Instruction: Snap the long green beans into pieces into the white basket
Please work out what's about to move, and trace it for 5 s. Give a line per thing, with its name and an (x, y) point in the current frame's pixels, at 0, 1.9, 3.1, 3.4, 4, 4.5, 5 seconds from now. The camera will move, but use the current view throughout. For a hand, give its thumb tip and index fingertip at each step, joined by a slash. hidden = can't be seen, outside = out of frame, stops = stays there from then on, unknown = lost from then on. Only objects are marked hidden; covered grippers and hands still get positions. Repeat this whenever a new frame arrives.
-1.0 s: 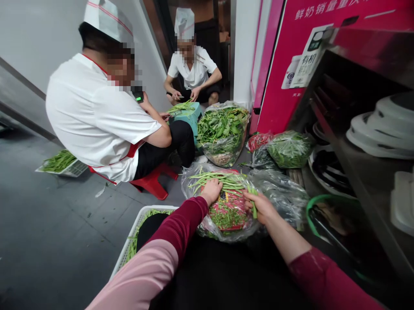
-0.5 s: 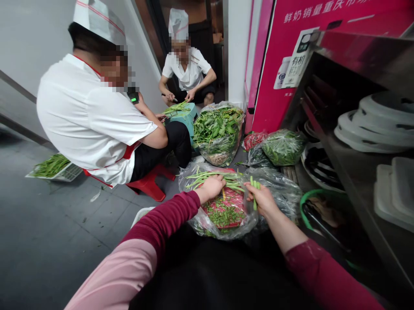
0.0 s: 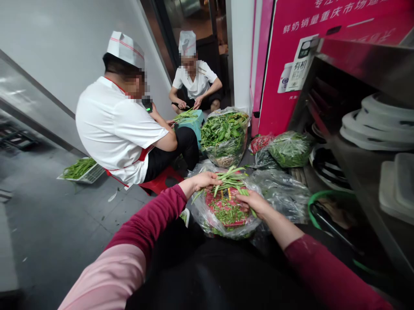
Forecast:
handful of green beans: (243, 193) (232, 200) (240, 210) (237, 206) (250, 202) (243, 201) (244, 232)
left hand: (225, 186)/(220, 188) (219, 206)/(219, 209) (224, 198)/(223, 203) (230, 196)/(229, 197) (216, 206)/(216, 208) (217, 221)/(215, 215) (214, 220)/(215, 214)
right hand: (234, 196)/(234, 196) (235, 199)/(237, 202) (231, 196)/(236, 204) (237, 189)/(231, 196) (241, 187)/(241, 187) unknown

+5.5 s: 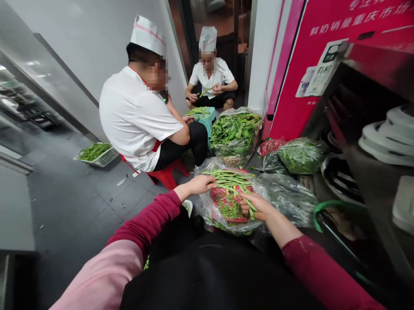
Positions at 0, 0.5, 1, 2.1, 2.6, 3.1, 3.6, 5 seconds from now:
handful of green beans: (250, 207) (250, 209) (247, 205) (243, 216) (245, 205) (236, 208) (256, 214) (247, 212)
left hand: (219, 189)/(217, 190) (219, 186)/(218, 189) (235, 206)/(236, 204) (227, 207)/(227, 209) (208, 190)/(207, 192) (229, 210)/(226, 213) (230, 177)/(233, 183) (248, 211)/(249, 206)
right hand: (237, 194)/(240, 199) (239, 197)/(238, 201) (240, 189)/(242, 194) (232, 203)/(235, 205) (239, 195)/(240, 195) (229, 195)/(231, 193) (245, 203)/(245, 206) unknown

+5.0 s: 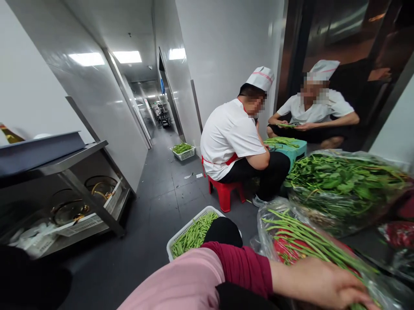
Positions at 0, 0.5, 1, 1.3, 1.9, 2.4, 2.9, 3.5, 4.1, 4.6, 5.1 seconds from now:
handful of green beans: (359, 306) outside (360, 303) (271, 224) (219, 229) hidden hidden hidden hidden hidden hidden
handful of green beans: hidden hidden hidden hidden hidden hidden (323, 241) (346, 266) (343, 275) (337, 276) (352, 278)
left hand: (366, 307)/(367, 301) (335, 266)/(331, 270) unknown

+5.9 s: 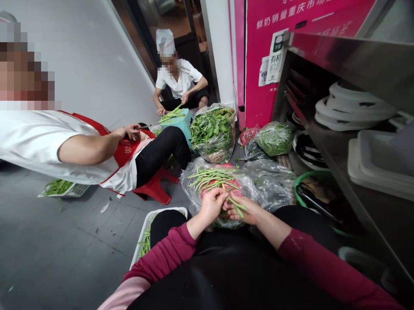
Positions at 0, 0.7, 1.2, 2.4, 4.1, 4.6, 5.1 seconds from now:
handful of green beans: (237, 207) (241, 201) (230, 185) (236, 199) hidden (238, 208) (231, 211)
left hand: (229, 194)/(229, 199) (213, 185)/(215, 184) (216, 184)/(218, 182) (216, 170)/(221, 177) (217, 198)/(218, 197) (214, 201)/(213, 202) (226, 217)/(225, 222)
right hand: (230, 191)/(230, 202) (229, 195)/(234, 196) (222, 190)/(224, 191) (228, 185)/(232, 196) unknown

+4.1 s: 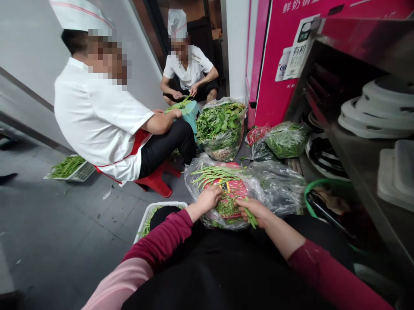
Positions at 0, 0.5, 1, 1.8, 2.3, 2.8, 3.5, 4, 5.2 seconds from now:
handful of green beans: hidden (244, 211) (237, 215) (247, 208) (244, 211) (246, 204) (244, 213) (239, 204) (239, 208)
left hand: (222, 198)/(223, 197) (218, 201)/(217, 202) (232, 221)/(230, 226) (219, 169)/(217, 175) (233, 187)/(232, 192) (239, 193)/(240, 196) (220, 188)/(220, 184) (227, 192)/(232, 190) (221, 175)/(224, 188)

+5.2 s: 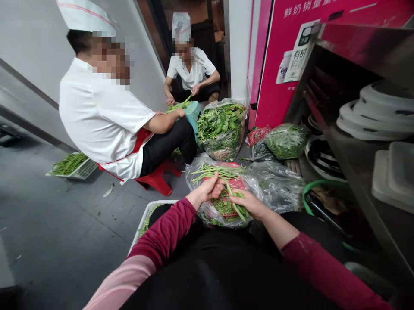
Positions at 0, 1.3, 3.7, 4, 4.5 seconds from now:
long green bean: hidden hidden (219, 174) (220, 176) (232, 203)
left hand: (221, 174)/(224, 186) (232, 196)/(229, 203) unknown

